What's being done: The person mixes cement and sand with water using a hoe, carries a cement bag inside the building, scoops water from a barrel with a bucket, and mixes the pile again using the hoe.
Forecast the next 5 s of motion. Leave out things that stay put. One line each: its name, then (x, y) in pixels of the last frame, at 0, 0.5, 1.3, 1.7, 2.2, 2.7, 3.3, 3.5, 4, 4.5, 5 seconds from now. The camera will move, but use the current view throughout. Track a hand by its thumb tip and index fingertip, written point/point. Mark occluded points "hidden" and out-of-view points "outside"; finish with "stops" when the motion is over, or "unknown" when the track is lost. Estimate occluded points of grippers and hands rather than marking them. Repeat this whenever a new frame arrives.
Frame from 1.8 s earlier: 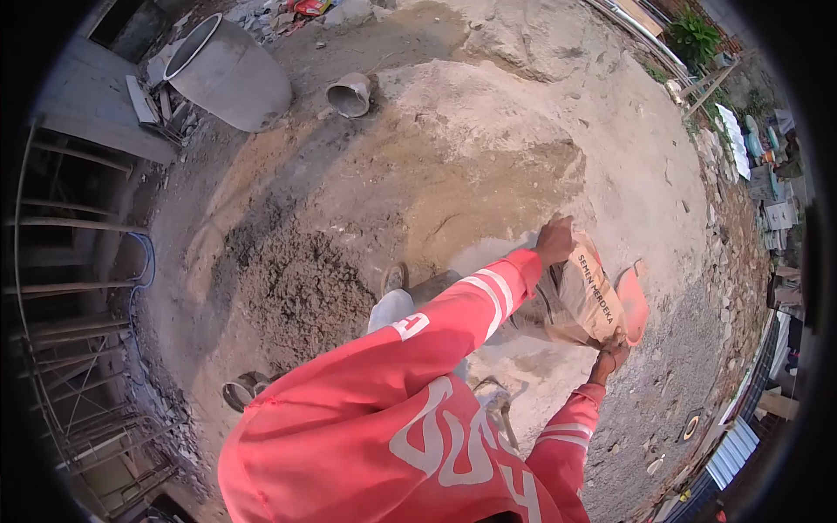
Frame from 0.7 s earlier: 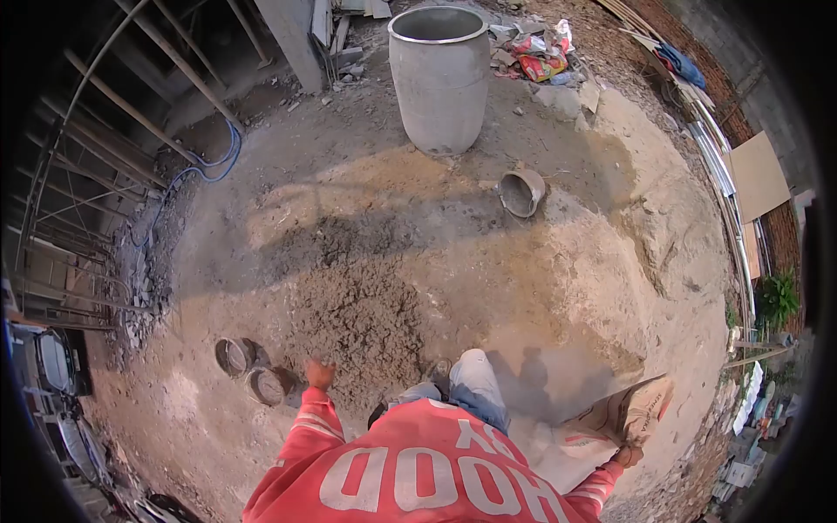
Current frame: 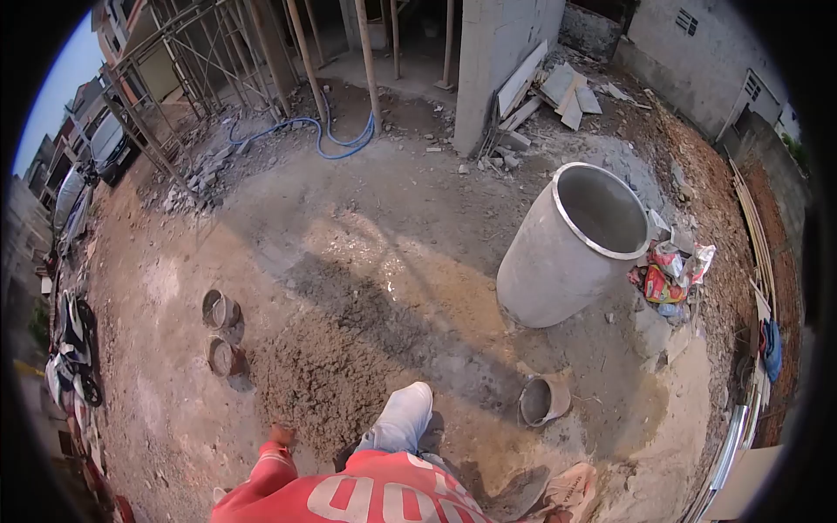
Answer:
brown paper cement bag: (565, 494) (472, 175) (398, 55) (398, 38) (409, 8) (415, 4) outside outside outside outside outside
left hand: (299, 428)/(292, 432) (380, 267)/(371, 271) (369, 65)/(366, 68) (377, 50)/(376, 53) (402, 16)/(402, 18) (405, 10)/(403, 12) outside outside outside outside outside
right hand: (568, 496)/(564, 504) (490, 219)/(499, 232) (431, 68)/(432, 72) (424, 49)/(425, 51) (417, 25)/(425, 18) (425, 17)/(429, 15) outside outside outside outside outside

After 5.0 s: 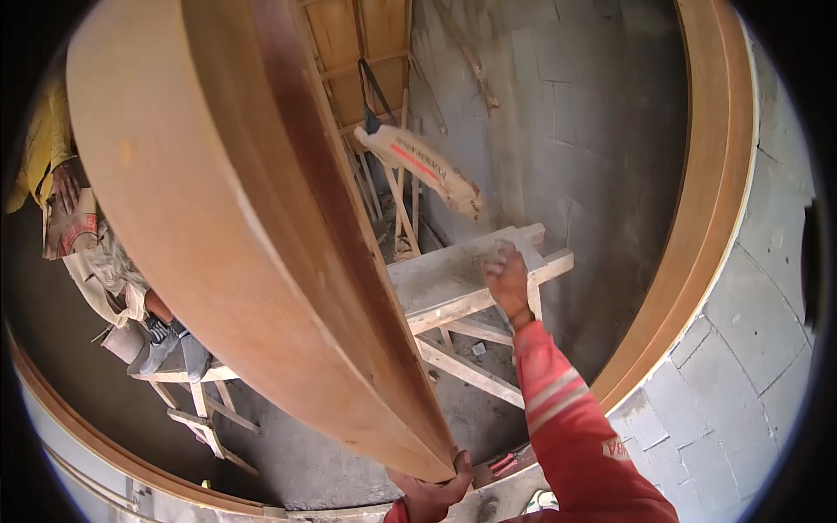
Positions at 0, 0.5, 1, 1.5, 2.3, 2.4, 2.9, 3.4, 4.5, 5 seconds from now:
brown paper cement bag: (421, 167) (473, 253) hidden hidden hidden hidden hidden hidden hidden hidden
left hand: (465, 462)/(416, 436) (445, 447)/(381, 432) (472, 478)/(421, 453) outside unknown
right hand: (488, 259)/(501, 237) (546, 512)/(550, 505) outside outside unknown

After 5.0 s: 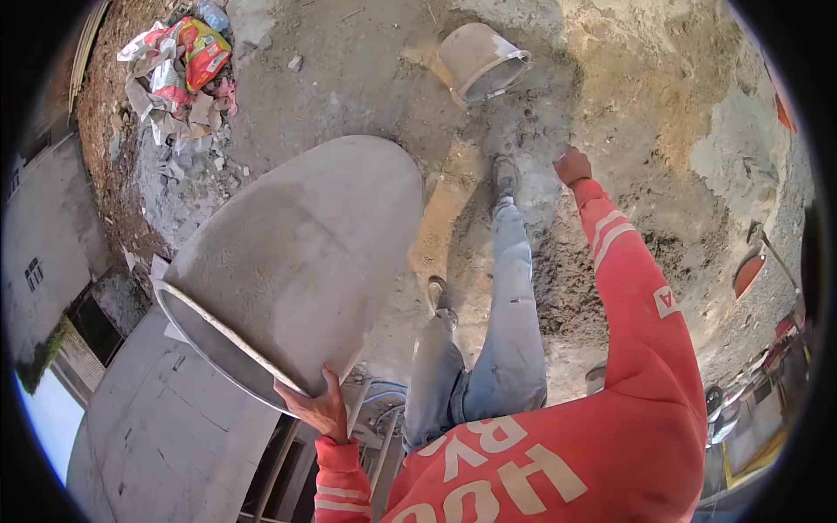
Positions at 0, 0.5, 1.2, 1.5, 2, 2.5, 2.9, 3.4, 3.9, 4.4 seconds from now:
cement-stained grey bucket: (481, 63) (484, 66) (457, 102) (147, 344) (259, 300) (296, 273) (225, 288) (227, 453) (502, 475) (540, 450)
left hand: (325, 367)/(283, 366) (326, 373)/(272, 386) (305, 396)/(275, 385) (282, 454)/(266, 448) (434, 415)/(437, 412) (534, 343)/(534, 347) (497, 410)/(507, 405) (554, 369)/(565, 362) (619, 349)/(626, 345) (656, 306)/(659, 300)
right hand: (557, 158)/(561, 154) (501, 79)/(497, 70) (536, 211)/(534, 194) outside (226, 362)/(218, 352) (263, 321)/(257, 306) (208, 332)/(209, 324) (230, 508)/(230, 503) (493, 510)/(485, 511) (527, 478)/(525, 475)

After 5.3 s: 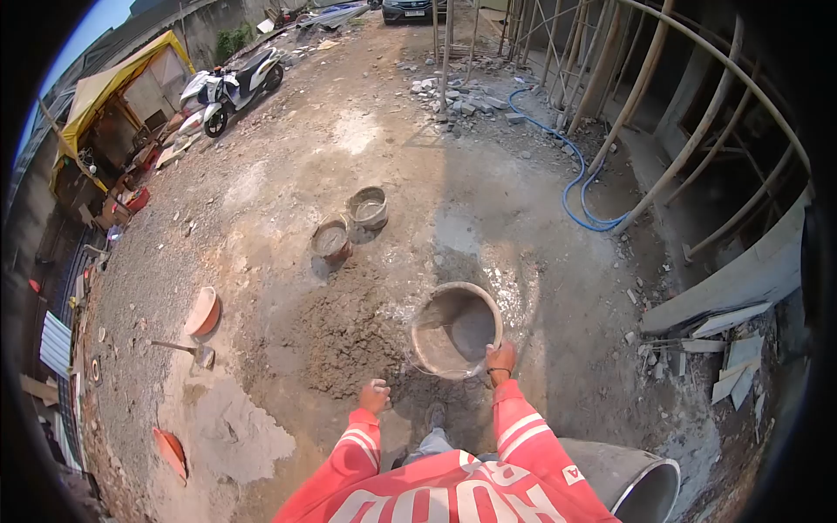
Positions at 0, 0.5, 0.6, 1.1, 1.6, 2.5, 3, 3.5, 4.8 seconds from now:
cement-stained grey bucket: (456, 329) (524, 377) (510, 370) (460, 347) (609, 410) hidden hidden hidden hidden
wooden-handled hoe: (184, 349) (184, 349) (184, 349) (184, 349) (184, 349) (184, 349) (184, 349) (184, 349) (228, 358)
left hand: (388, 389)/(384, 384) (361, 473)/(357, 475) (366, 467)/(364, 469) (373, 412)/(369, 408) (426, 461)/(423, 460) outside (296, 518)/(295, 516) (277, 509)/(279, 508) (203, 394)/(208, 395)
right hand: (488, 346)/(497, 343) (538, 364)/(549, 363) (518, 357)/(530, 356) (486, 342)/(493, 340) (624, 427)/(624, 426) (499, 454)/(499, 452) (430, 453)/(437, 450) (287, 427)/(290, 427) (218, 373)/(223, 368)

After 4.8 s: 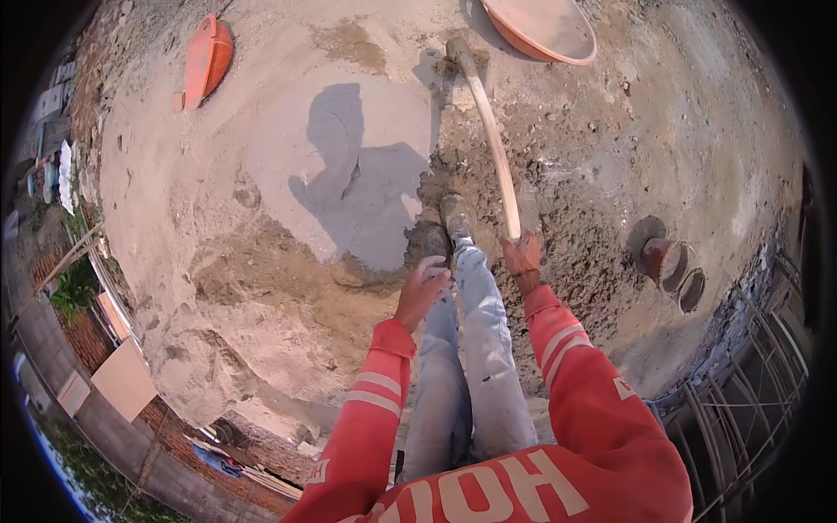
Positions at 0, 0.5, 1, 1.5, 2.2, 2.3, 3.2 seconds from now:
wooden-handled hoe: (489, 124) (476, 159) (459, 177) (522, 297) (527, 173) (524, 201) (413, 253)
left hand: (447, 272)/(444, 261) (528, 196)/(515, 190) (504, 210)/(492, 206) (539, 341)/(530, 331) (546, 235)/(529, 211) (537, 256)/(525, 238) (443, 278)/(440, 281)
right hand: (501, 239)/(511, 235) (488, 298)/(499, 292) (501, 289)/(511, 283) (526, 402)/(531, 399) (523, 281)/(530, 279) (510, 315)/(519, 315) (572, 215)/(576, 208)

